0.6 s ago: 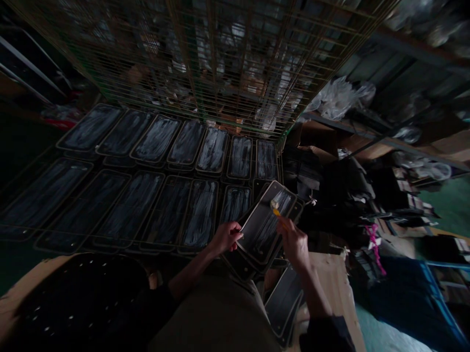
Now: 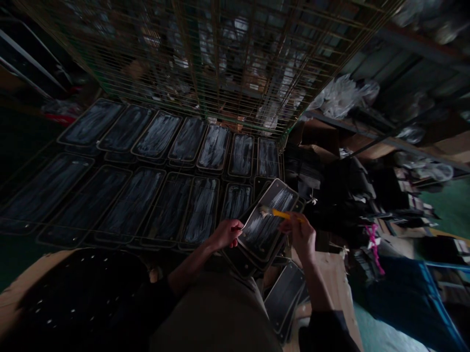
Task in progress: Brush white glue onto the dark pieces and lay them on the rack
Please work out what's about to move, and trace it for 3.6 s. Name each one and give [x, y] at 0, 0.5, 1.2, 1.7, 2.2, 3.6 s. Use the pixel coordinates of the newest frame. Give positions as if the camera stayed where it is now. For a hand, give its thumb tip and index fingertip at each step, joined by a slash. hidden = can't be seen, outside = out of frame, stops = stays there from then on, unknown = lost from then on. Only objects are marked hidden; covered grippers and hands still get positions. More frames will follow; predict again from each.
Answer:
yellow-handled glue brush: [281, 214] [268, 227] [295, 200] [296, 200] [295, 217] [297, 230]
right hand: [294, 217]/[288, 214] [275, 234]/[269, 229] [301, 209]/[297, 203] [301, 210]/[297, 204] [300, 231]/[295, 225] [305, 243]/[303, 238]

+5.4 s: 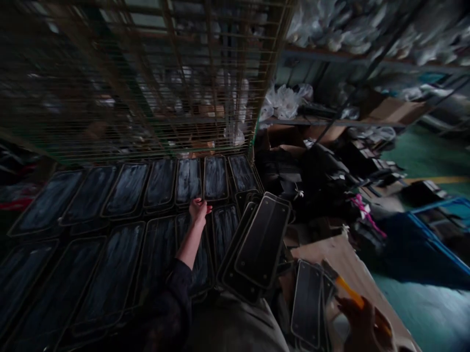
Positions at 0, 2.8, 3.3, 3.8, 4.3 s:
yellow-handled glue brush: [351, 292] [397, 342] [298, 233] [279, 214] [280, 216]
left hand: [207, 201]/[204, 199] [256, 269]/[244, 267] [243, 272]/[235, 270] stops
right hand: [369, 308]/[363, 304] outside/[405, 341] [305, 243]/[301, 232] [285, 222]/[281, 216] [287, 222]/[281, 217]

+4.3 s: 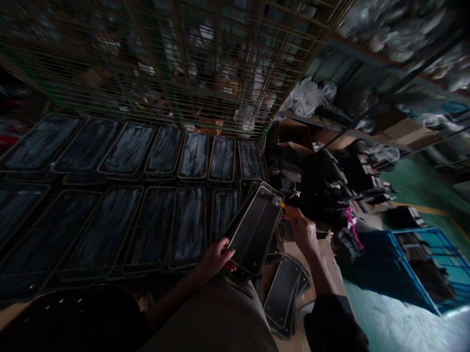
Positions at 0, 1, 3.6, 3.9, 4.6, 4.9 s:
yellow-handled glue brush: [285, 207] [248, 259] hidden hidden [252, 257] [256, 264]
right hand: [291, 214]/[285, 209] [257, 263]/[249, 259] unknown

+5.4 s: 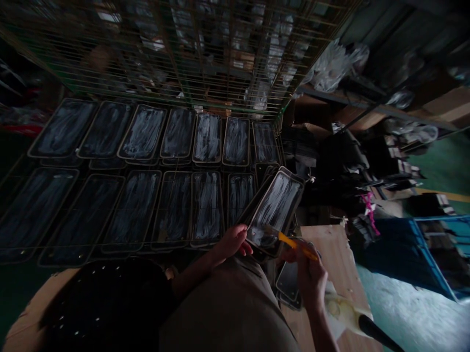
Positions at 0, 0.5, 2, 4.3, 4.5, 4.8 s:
yellow-handled glue brush: [288, 241] [289, 265] [305, 197] hidden hidden hidden
dark rounded rectangular piece: [275, 209] [275, 210] [275, 213] [18, 212] [7, 210] [7, 208]
left hand: [250, 231]/[251, 234] [251, 232]/[250, 235] [256, 231]/[252, 232] outside outside outside
right hand: [298, 249]/[295, 242] [299, 277]/[294, 266] [311, 206]/[306, 199] unknown

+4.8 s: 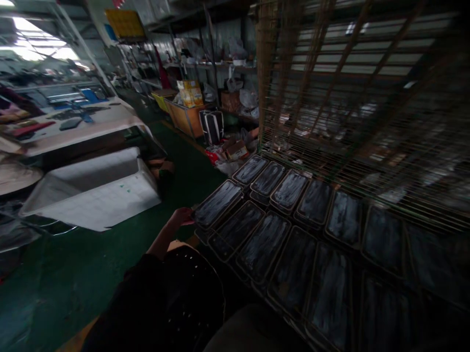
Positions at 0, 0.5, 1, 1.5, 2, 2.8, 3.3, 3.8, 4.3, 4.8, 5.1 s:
left hand: [198, 210]/[194, 212] [306, 298]/[298, 297] outside outside outside outside outside outside outside outside outside

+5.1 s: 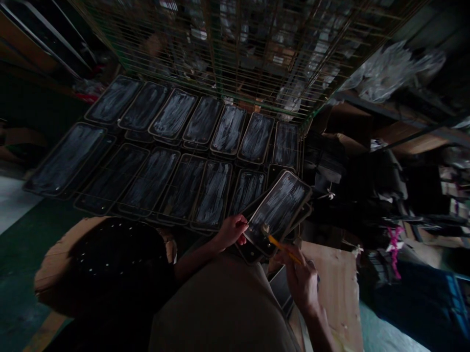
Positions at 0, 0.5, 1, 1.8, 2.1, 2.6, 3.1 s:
yellow-handled glue brush: [279, 245] [293, 255] [272, 245] [294, 198] [289, 207] [309, 192] [311, 196]
right hand: [286, 256]/[280, 247] [302, 262]/[296, 256] [286, 251]/[280, 249] [305, 200]/[299, 199] [304, 210]/[297, 208] [315, 199]/[311, 194] [316, 206]/[312, 199]

